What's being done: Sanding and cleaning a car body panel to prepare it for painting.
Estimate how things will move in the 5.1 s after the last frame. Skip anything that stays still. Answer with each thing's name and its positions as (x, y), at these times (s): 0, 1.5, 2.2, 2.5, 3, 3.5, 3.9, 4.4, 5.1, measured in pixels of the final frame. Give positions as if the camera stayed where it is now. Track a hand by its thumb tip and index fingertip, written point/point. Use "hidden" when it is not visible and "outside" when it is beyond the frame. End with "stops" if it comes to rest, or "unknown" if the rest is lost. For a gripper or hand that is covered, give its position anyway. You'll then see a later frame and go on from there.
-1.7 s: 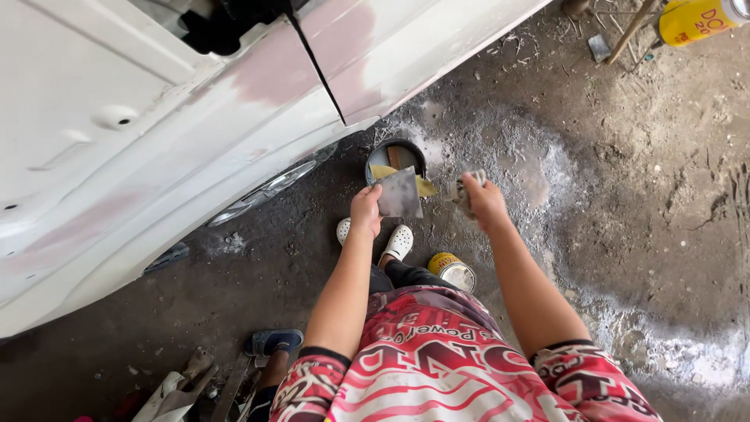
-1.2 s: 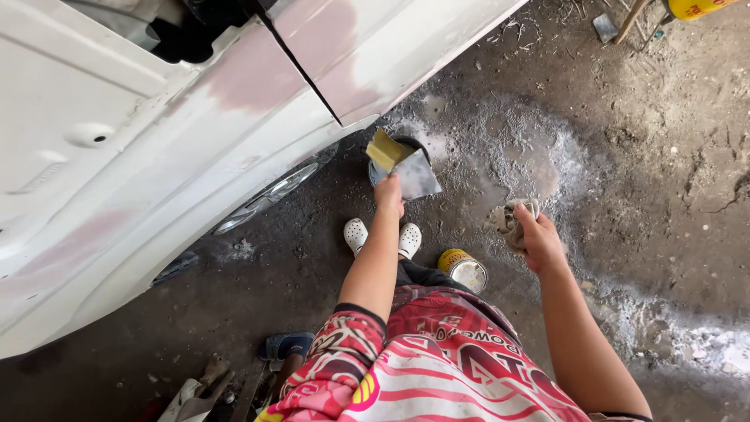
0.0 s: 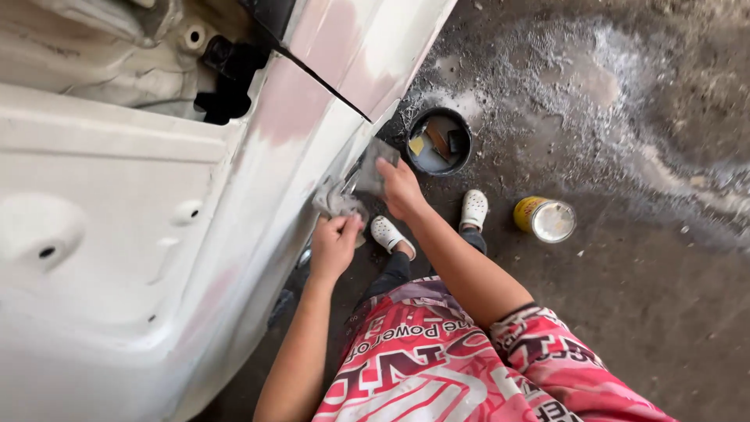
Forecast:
grey sandpaper sheet: (376, 166) (368, 151) (364, 153) (364, 155) (367, 148) (364, 147) (356, 152) (364, 145) (359, 159)
crumpled grey rag: (337, 203) (331, 211) (323, 199) (317, 191) (327, 185) (332, 186) stops
left hand: (356, 218)/(358, 223) (347, 231)/(341, 233) (343, 229)/(337, 224) (338, 219)/(331, 215) (341, 214)/(334, 211) (343, 215)/(336, 211) (343, 218)/(337, 213) (344, 216)/(335, 213) (343, 211)/(335, 209)
right hand: (380, 160)/(372, 155) (367, 152)/(364, 143) (366, 153)/(362, 144) (367, 150)/(363, 142) (366, 148)/(361, 141) (359, 152)/(353, 143) (349, 161)/(345, 142) (358, 154)/(356, 138) (355, 167)/(355, 145)

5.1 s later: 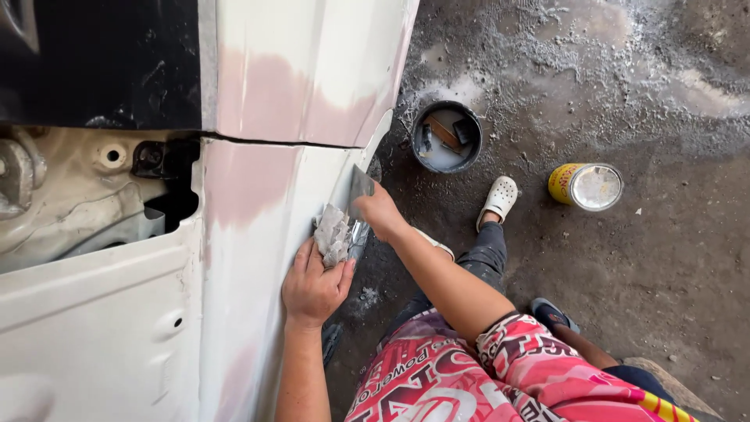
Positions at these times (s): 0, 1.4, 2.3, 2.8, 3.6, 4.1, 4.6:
right hand: (358, 199)/(353, 177) (361, 192)/(373, 169) (352, 165)/(355, 168) stops

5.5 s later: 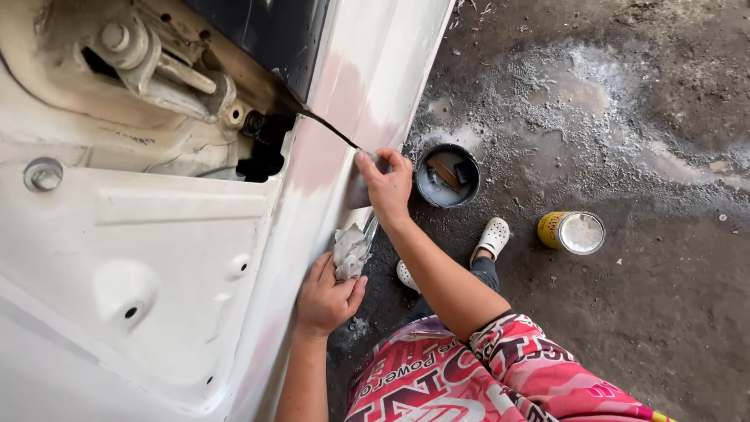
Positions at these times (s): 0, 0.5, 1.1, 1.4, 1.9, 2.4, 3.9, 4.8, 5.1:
grey sandpaper sheet: (362, 182) (361, 181) (361, 184) (356, 177) (344, 184) (396, 188) (463, 138) (497, 146) (538, 137)
crumpled grey rag: (349, 251) (351, 249) (352, 249) (351, 246) (352, 250) (353, 248) (402, 175) (375, 127) (391, 152)
left hand: (364, 277)/(354, 276) (363, 274)/(353, 275) (364, 275)/(355, 274) (364, 276)/(354, 275) (366, 277)/(354, 276) (363, 274)/(351, 278) (425, 177)/(436, 180) (410, 143)/(389, 120) (405, 156)/(393, 154)
right hand: (358, 159)/(372, 159) (355, 162)/(372, 158) (352, 167)/(369, 160) (355, 152)/(368, 156) (350, 151)/(353, 156) (406, 152)/(402, 154) (481, 155)/(480, 150) (506, 155)/(499, 150) (548, 139)/(538, 141)

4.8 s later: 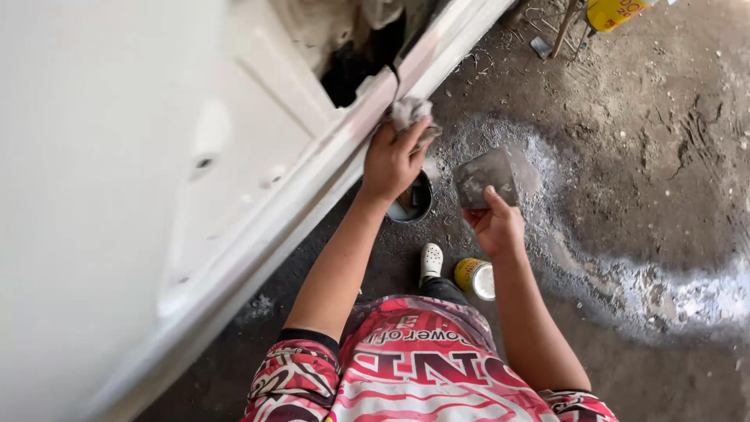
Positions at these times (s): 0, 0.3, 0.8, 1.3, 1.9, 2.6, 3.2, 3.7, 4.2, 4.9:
grey sandpaper sheet: (485, 179) (508, 188) (468, 176) (385, 182) (393, 180) (416, 193) (402, 188) (391, 183) (391, 187) (398, 182)
crumpled grey rag: (411, 117) (397, 147) (385, 180) (389, 194) (393, 205) (394, 194) (414, 194) (397, 176) (398, 193) (399, 204)
left hand: (431, 144)/(428, 117) (403, 157)/(393, 151) (404, 194)/(396, 185) (402, 211)/(400, 202) (403, 212)/(399, 203) (401, 208)/(399, 201) (411, 200)/(409, 188) (377, 166)/(386, 155) (392, 161)/(390, 157) (400, 199)/(393, 201)
right hand: (491, 189)/(484, 184) (515, 192)/(506, 190) (468, 183)/(461, 186) (385, 182)/(384, 171) (394, 177)/(391, 172) (414, 195)/(418, 185) (410, 189)/(414, 185) (397, 181)/(399, 178) (397, 185)/(398, 182) (399, 172)/(394, 170)

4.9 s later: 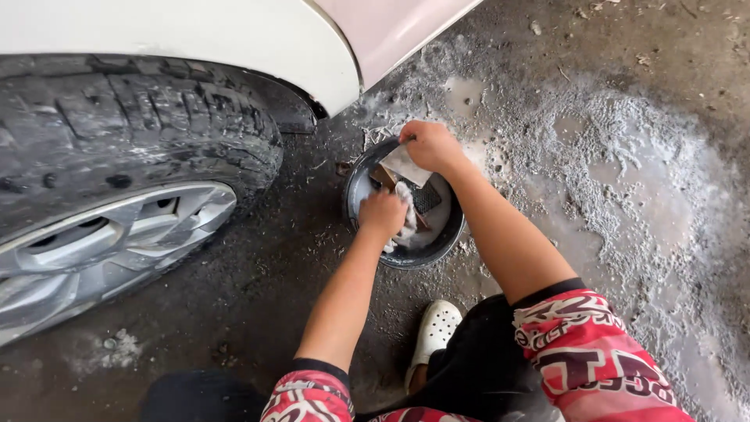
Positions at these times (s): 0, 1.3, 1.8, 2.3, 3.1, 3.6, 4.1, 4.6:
grey sandpaper sheet: (407, 164) hidden hidden hidden hidden hidden (399, 168) (389, 152)
crumpled grey rag: (402, 215) (396, 194) (406, 220) (417, 224) stops
wooden sanding block: (384, 179) (384, 179) (384, 179) (384, 179) (424, 138) (422, 128) (435, 127) (419, 164)
black rubber sanding pad: (427, 197) (407, 172) (423, 180) (429, 169) (442, 184) (437, 182) (439, 196) (439, 196)
left hand: (408, 204)/(395, 206) (400, 191)/(379, 171) (398, 220)/(399, 211) (382, 180)/(388, 168) (400, 155)/(399, 154) (396, 192)/(397, 185) (392, 167)/(385, 157) (391, 166)/(388, 141)
right hand: (412, 141)/(402, 136) (412, 172)/(394, 152) (426, 174)/(408, 158) (428, 161)/(413, 150) (427, 160)/(422, 142) (421, 159)/(418, 134) (429, 145)/(431, 126) (420, 160)/(402, 139)

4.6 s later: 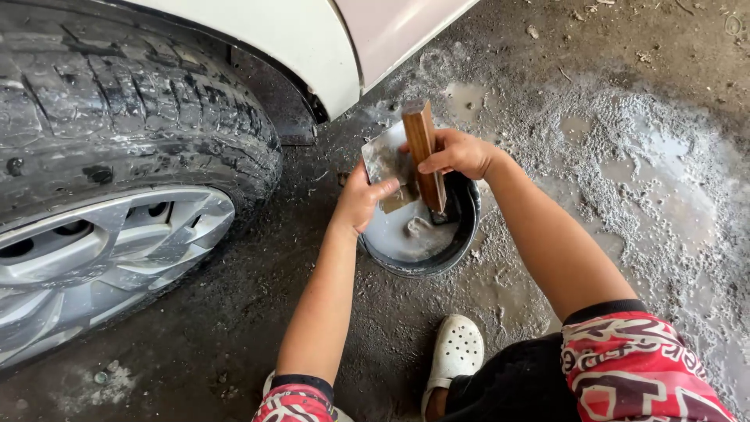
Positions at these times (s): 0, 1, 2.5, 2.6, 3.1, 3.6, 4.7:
grey sandpaper sheet: (389, 164) (367, 164) (382, 165) (384, 165) (408, 160) hidden outside
crumpled grey rag: (427, 233) (427, 233) (427, 233) (427, 233) (438, 231) (438, 144) outside
wooden sanding block: (424, 158) (407, 195) (382, 194) (378, 192) (444, 226) (449, 220) hidden
left hand: (393, 178)/(388, 153) (345, 169)/(358, 141) (380, 160)/(382, 148) (384, 160)/(394, 154) (419, 249)/(417, 243) (443, 155)/(439, 150) outside
right hand: (422, 169)/(402, 150) (396, 180)/(381, 142) (399, 211)/(383, 141) (400, 215)/(390, 143) (422, 185)/(423, 141) (411, 146)/(409, 122) outside

